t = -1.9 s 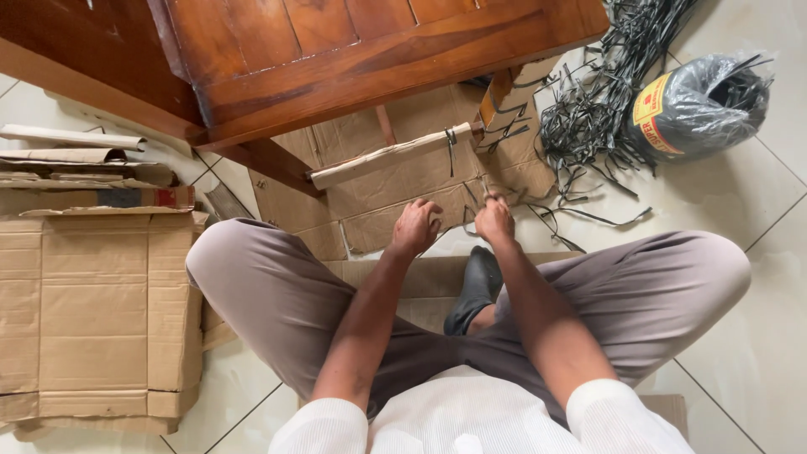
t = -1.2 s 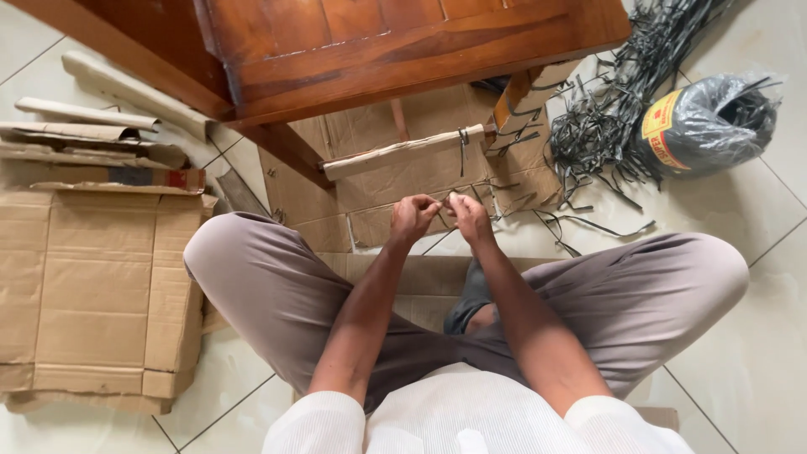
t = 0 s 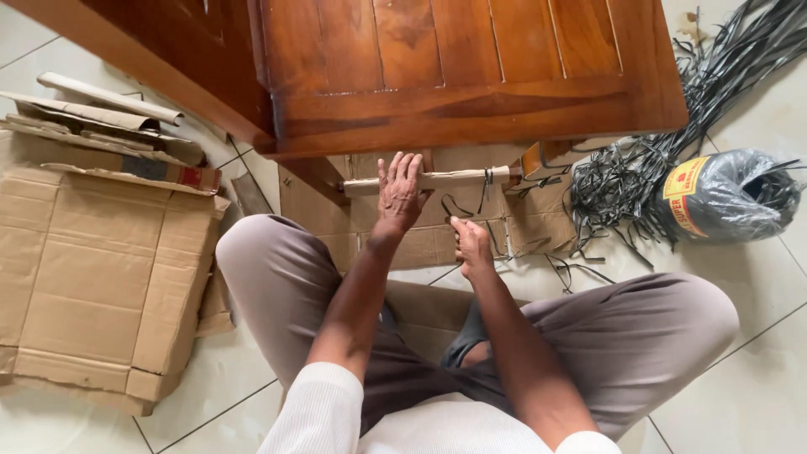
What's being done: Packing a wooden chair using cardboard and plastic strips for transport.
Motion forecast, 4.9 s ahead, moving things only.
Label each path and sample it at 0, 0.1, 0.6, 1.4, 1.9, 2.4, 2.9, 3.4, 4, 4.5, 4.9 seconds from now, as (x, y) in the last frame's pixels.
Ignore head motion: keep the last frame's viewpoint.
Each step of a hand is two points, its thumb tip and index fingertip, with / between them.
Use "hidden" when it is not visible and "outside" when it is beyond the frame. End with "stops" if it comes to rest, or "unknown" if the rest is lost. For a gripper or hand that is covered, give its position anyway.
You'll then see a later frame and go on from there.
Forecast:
black plastic strip: (453, 208) (450, 207) (440, 198) (447, 187) (438, 183) (441, 190) (446, 178) (445, 189) (443, 189) (449, 198) (445, 193)
left hand: (432, 188)/(417, 154) (432, 190)/(421, 158) (437, 182)/(431, 173) (443, 175)/(430, 168) (442, 172)/(440, 172) (443, 186)/(446, 180) (443, 175)/(443, 173) (442, 173)/(440, 168) (440, 171)/(442, 168) (450, 172)/(447, 171) (453, 179)/(451, 175)
right hand: (453, 219)/(452, 225) (452, 217)/(455, 225) (448, 195)/(449, 204) (449, 191)/(445, 206) (443, 197)/(442, 198) (451, 161)/(454, 160) (472, 189)/(456, 198) (451, 198)/(444, 186) (449, 197)/(445, 186) (448, 204)/(450, 202) (446, 205)/(446, 196)

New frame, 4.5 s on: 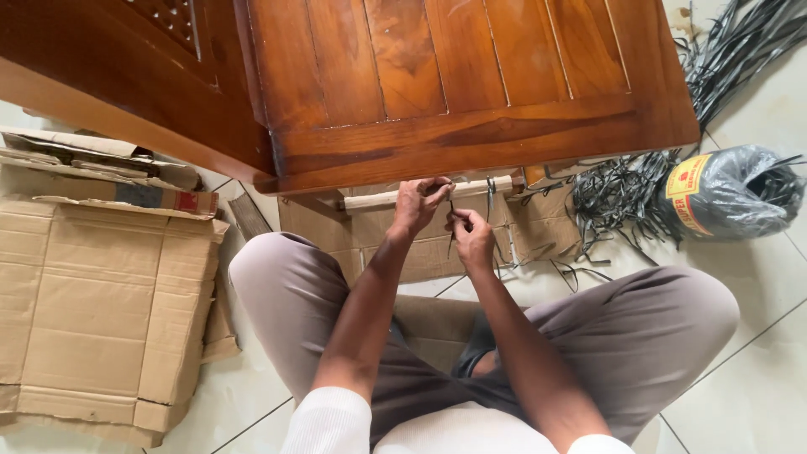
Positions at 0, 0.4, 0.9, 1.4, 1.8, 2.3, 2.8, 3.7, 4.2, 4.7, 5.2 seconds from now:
black plastic strip: (451, 209) (447, 205) (453, 193) (452, 197) (450, 197) (455, 197) (449, 196) stops
right hand: (451, 216)/(453, 213) (450, 218)/(448, 209) (456, 202)/(456, 195) (458, 198)/(462, 200) (455, 203)/(454, 204) (464, 198)/(460, 201) (459, 205)/(457, 206) (466, 206)/(459, 203) (453, 198)/(452, 195) (452, 192)/(457, 192) (455, 191)/(459, 192)

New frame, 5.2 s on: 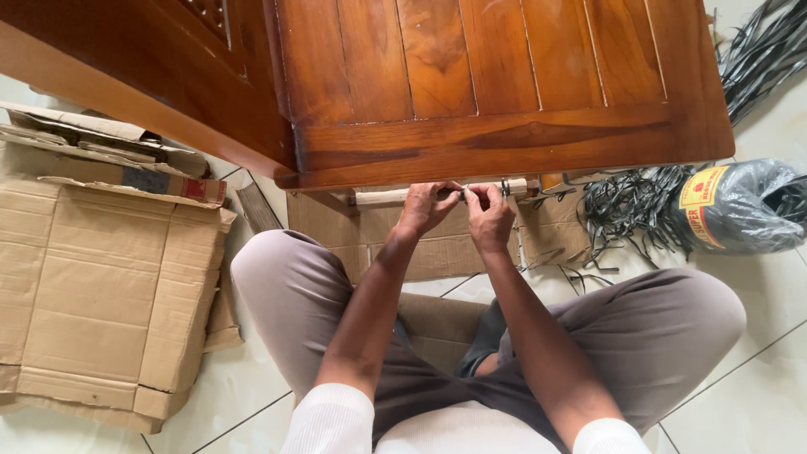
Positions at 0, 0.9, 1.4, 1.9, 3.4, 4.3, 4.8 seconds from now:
black plastic strip: (463, 190) (460, 190) (464, 189) (464, 190) (461, 213) (461, 204) (461, 204)
left hand: (459, 193)/(460, 186) (458, 191)/(459, 184) (459, 192)/(459, 187) (458, 194)/(458, 187) (465, 201)/(459, 176) (481, 257)/(478, 250) (477, 262)/(474, 256)
right hand: (469, 189)/(472, 190) (464, 195)/(466, 192) (463, 197)/(460, 194) (464, 198)/(461, 194) (467, 241)/(466, 240) (526, 284)/(522, 273) (515, 255)/(515, 249)

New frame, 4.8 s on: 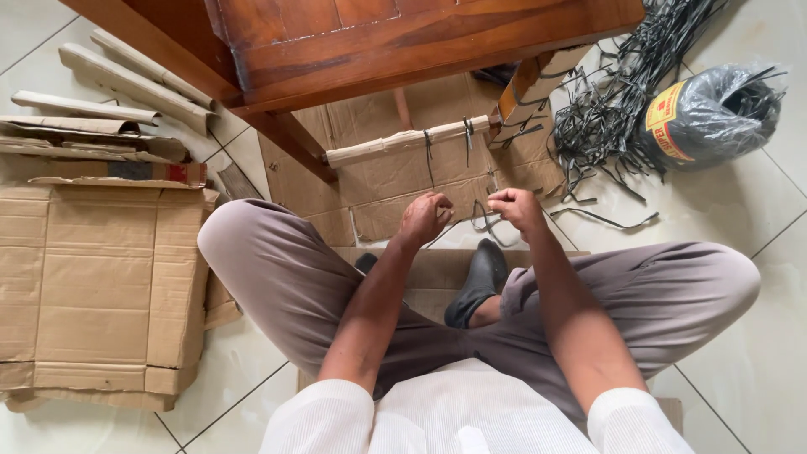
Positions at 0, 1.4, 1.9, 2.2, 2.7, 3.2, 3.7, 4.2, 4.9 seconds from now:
black plastic strip: (484, 218) (454, 246) (455, 227) (448, 212) (433, 237) (410, 194) (398, 196) (403, 182) (407, 167)
left hand: (452, 212)/(448, 208) (452, 218)/(448, 205) (456, 204)/(454, 202) (448, 198)/(448, 202) (397, 169)/(389, 142) (391, 168)/(381, 147) (393, 160)/(389, 159) (396, 151)/(386, 146) (396, 152)/(384, 142)
right hand: (491, 204)/(491, 199) (509, 205)/(510, 214) (465, 206)/(470, 200) (454, 207)/(455, 203) (423, 213)/(426, 221) (406, 191)/(408, 197) (406, 171)/(402, 175) (405, 177)/(401, 178) (400, 136)/(405, 125)

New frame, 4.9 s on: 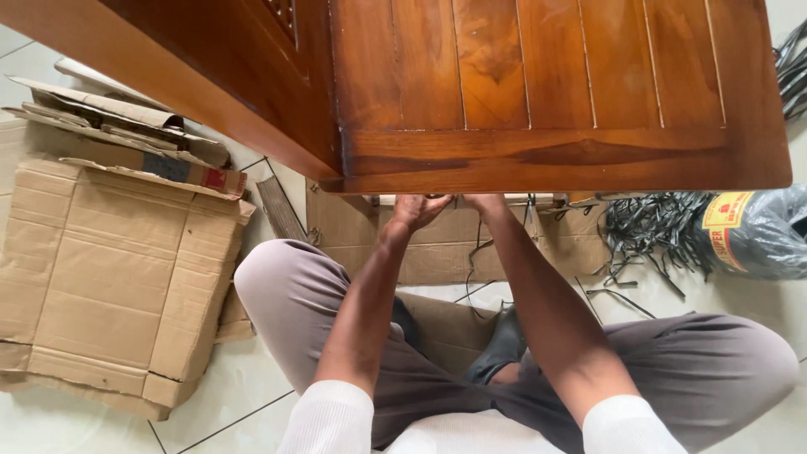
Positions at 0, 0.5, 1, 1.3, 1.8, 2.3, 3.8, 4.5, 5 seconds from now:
left hand: (455, 191)/(442, 176) (452, 189)/(444, 179) (444, 193)/(438, 187) (443, 193)/(436, 189) (446, 196)/(439, 182) (464, 196)/(448, 178) (450, 189)/(442, 183) (463, 194)/(449, 185) (460, 196)/(454, 192)
right hand: (456, 170)/(462, 158) (476, 186)/(465, 192) (454, 205)/(446, 207) (450, 216)/(445, 212) (461, 221)/(461, 226) (459, 217)/(465, 220) (462, 202)/(459, 205) (469, 201)/(463, 200) (472, 199)/(467, 200)

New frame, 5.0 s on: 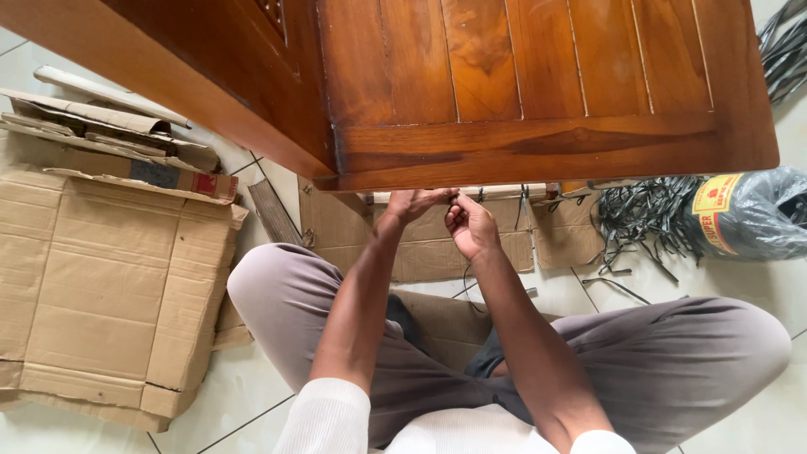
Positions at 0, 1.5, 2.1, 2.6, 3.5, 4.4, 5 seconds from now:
black plastic strip: (453, 203) (448, 204) (447, 196) stops
right hand: (463, 193)/(459, 195) (456, 214)/(452, 215) (453, 200)/(450, 192) (452, 191)/(451, 192) (451, 189)/(452, 186) (449, 193)/(448, 193) (449, 196)/(448, 194)

